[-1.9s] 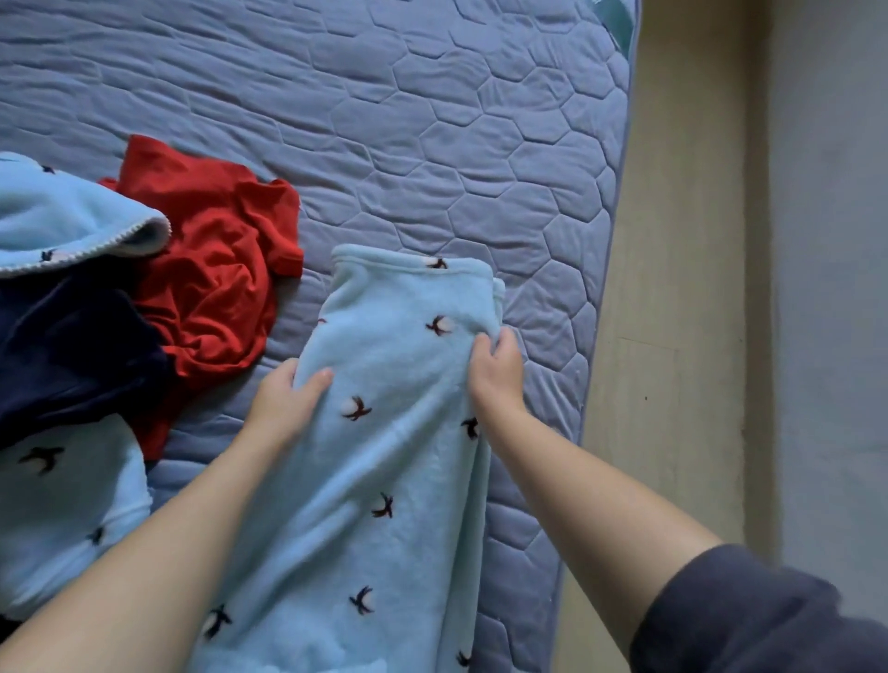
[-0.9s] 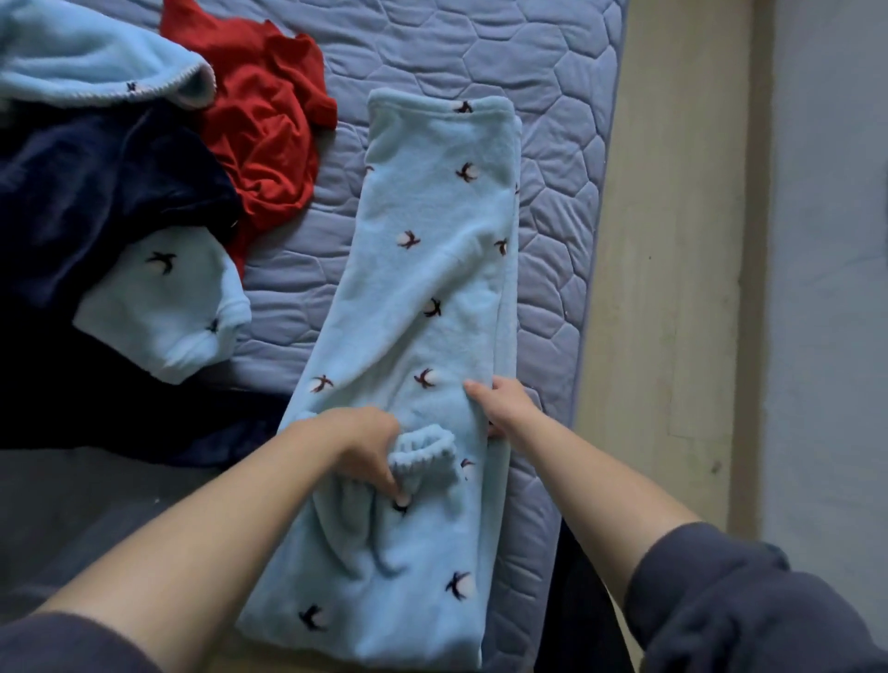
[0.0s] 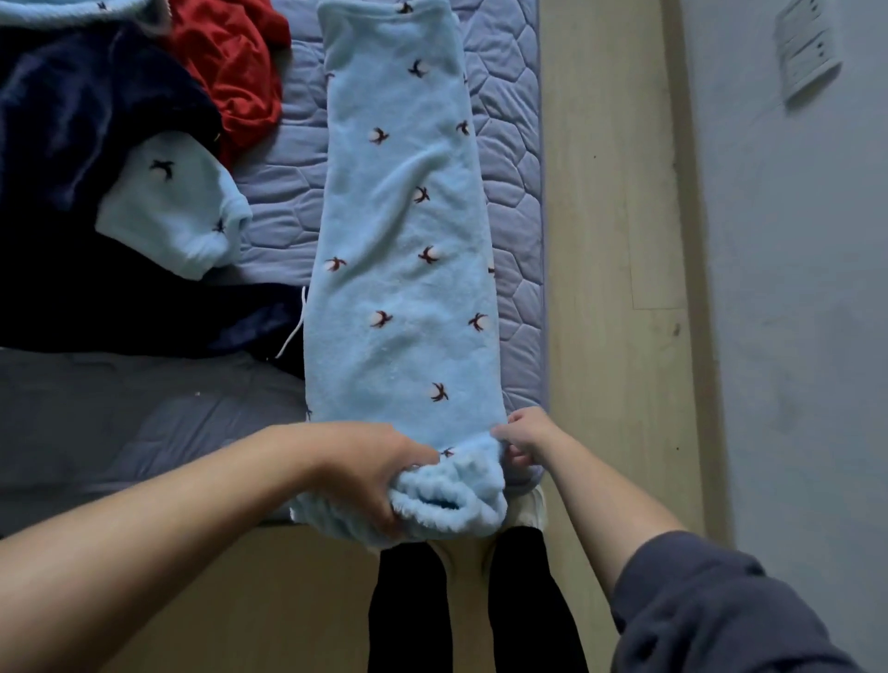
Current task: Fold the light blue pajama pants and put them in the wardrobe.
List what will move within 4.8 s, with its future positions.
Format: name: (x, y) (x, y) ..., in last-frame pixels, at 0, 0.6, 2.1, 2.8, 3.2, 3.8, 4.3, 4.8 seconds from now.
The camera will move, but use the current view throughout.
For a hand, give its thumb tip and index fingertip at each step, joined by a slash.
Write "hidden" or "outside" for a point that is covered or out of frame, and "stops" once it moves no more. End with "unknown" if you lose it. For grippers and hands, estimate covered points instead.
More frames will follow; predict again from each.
light blue pajama pants: (402, 305) (413, 354) (410, 478) (394, 452) (381, 324) (408, 172) (422, 163) (409, 165)
left hand: (405, 530)/(414, 496) (428, 672)/(453, 631) outside outside (277, 509)/(300, 493) (344, 1)/(339, 16) (382, 88)/(329, 61) (368, 135)/(362, 154)
right hand: (493, 439)/(500, 432) (496, 501)/(487, 502) outside outside (510, 491)/(502, 449) (472, 21)/(470, 32) (446, 59)/(454, 52) (450, 134)/(449, 147)

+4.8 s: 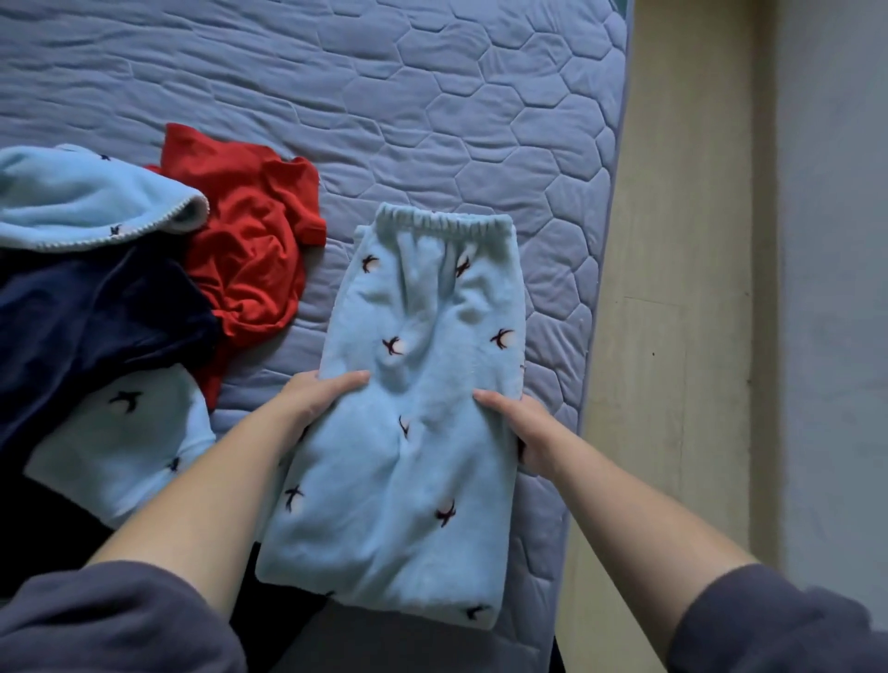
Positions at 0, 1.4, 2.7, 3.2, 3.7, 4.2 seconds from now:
light blue pajama pants: (413, 416) (430, 442) (427, 357) (434, 311) (435, 318) (399, 334)
left hand: (371, 380)/(364, 387) (348, 628)/(347, 579) (256, 301)/(319, 337) (415, 304)/(403, 263) (387, 312)/(355, 317) (295, 346)/(330, 356)
right hand: (468, 394)/(467, 394) (515, 605)/(527, 586) (589, 285)/(519, 317) (446, 308)/(456, 257) (470, 303)/(530, 266) (499, 291)/(478, 312)

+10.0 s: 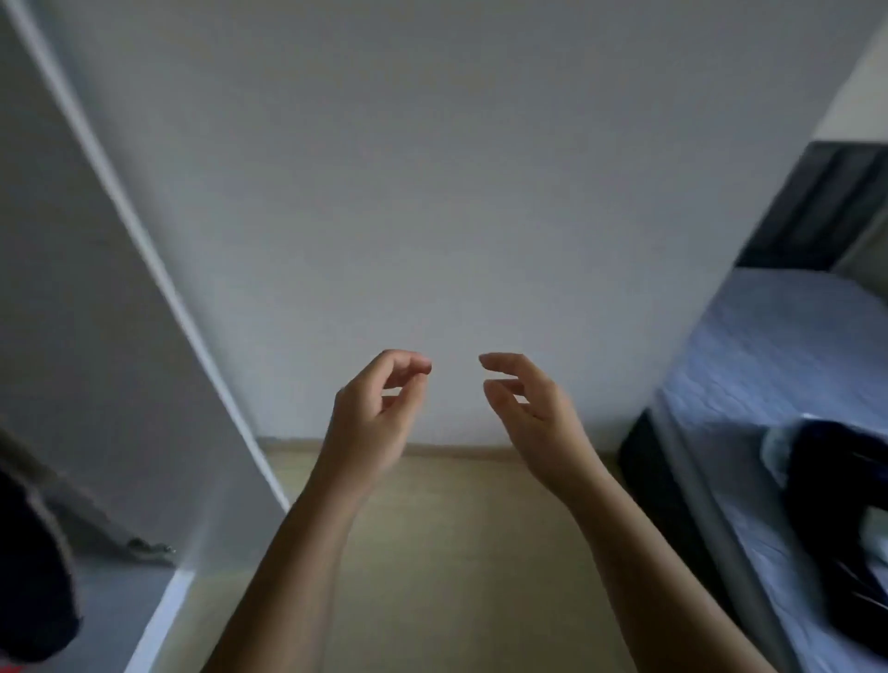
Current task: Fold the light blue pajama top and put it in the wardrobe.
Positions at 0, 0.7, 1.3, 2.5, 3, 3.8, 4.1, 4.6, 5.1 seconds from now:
light blue pajama top: (780, 447) (780, 447) (780, 447) outside outside outside outside outside outside
navy fleece garment: (839, 506) (839, 506) (839, 506) outside outside stops
left hand: (423, 377)/(436, 369) outside outside (838, 452)/(820, 445) outside outside outside outside (856, 535)/(858, 525)
right hand: (488, 380)/(477, 358) outside outside (845, 476)/(866, 463) outside outside outside outside outside

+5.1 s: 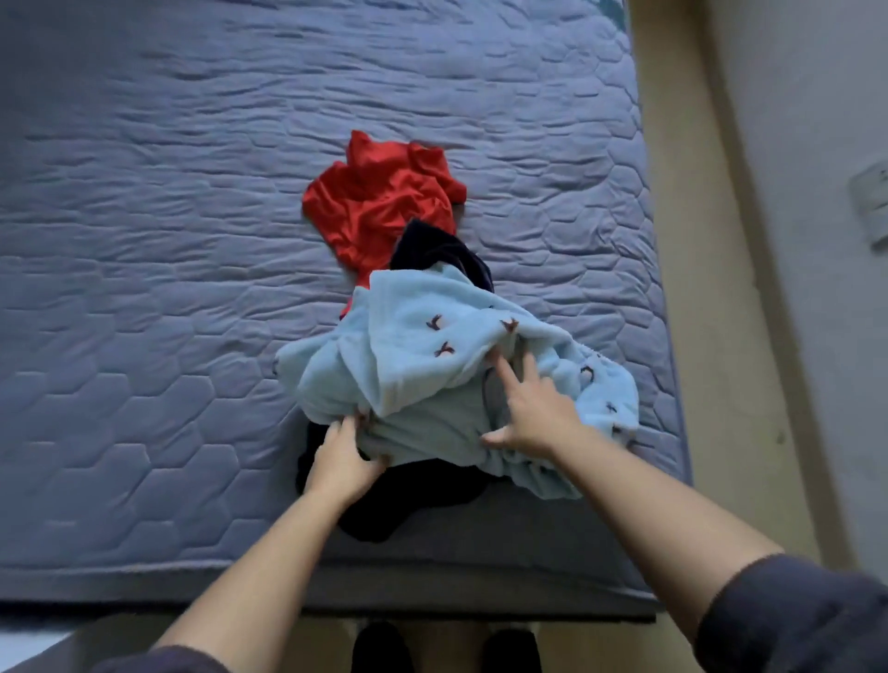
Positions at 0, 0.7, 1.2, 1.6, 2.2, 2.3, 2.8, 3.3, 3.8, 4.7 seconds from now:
light blue pajama top: (451, 375) (497, 352) (447, 331) (367, 394) (382, 388) (380, 390) (424, 384) (304, 221) outside (420, 362)
navy fleece garment: (395, 493) (430, 446) (122, 288) (156, 393) stops
left hand: (388, 455)/(367, 415) (375, 413)/(372, 406) outside (214, 433)/(226, 394) (461, 493)/(458, 442) (449, 463)/(445, 433) (423, 337)/(450, 342) outside unknown
right hand: (481, 438)/(492, 342) (581, 327)/(577, 316) (476, 293)/(472, 279) (383, 383)/(392, 358) (516, 498)/(515, 475) (504, 510)/(504, 477) (480, 422)/(496, 380) outside unknown

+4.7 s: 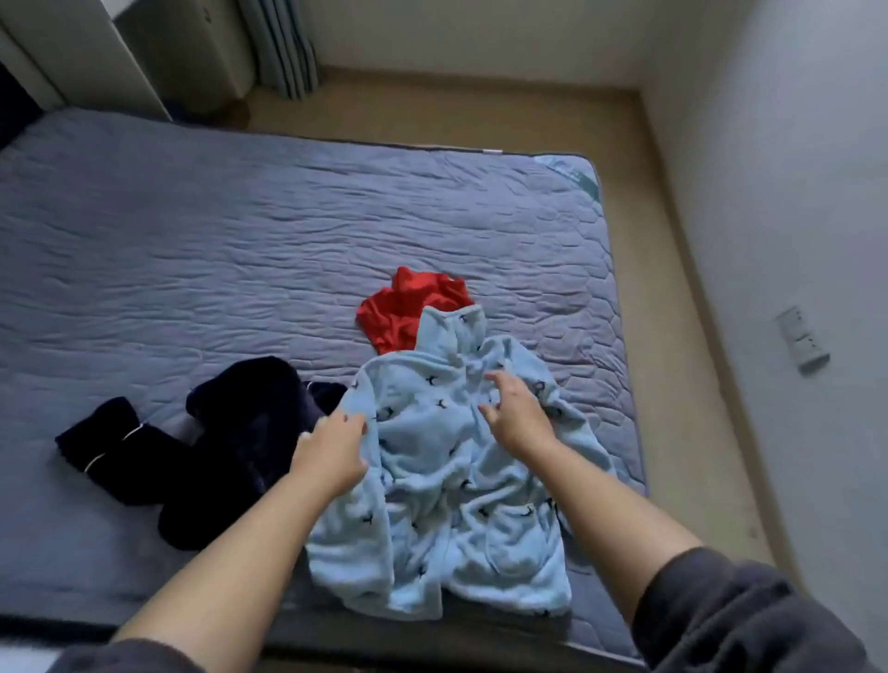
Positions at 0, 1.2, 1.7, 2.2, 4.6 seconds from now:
light blue pajama top: (444, 472) (444, 472) (444, 472) (454, 444) (439, 466)
navy fleece garment: (229, 444) (236, 379) (365, 219) (381, 278) (381, 278)
left hand: (359, 449)/(362, 423) (226, 377)/(216, 372) (323, 273)/(299, 257) (335, 486)/(331, 482) (238, 647)/(236, 640)
right hand: (481, 402)/(485, 376) (253, 372)/(265, 349) (357, 264)/(383, 232) (366, 472)/(365, 468) (609, 657)/(607, 644)

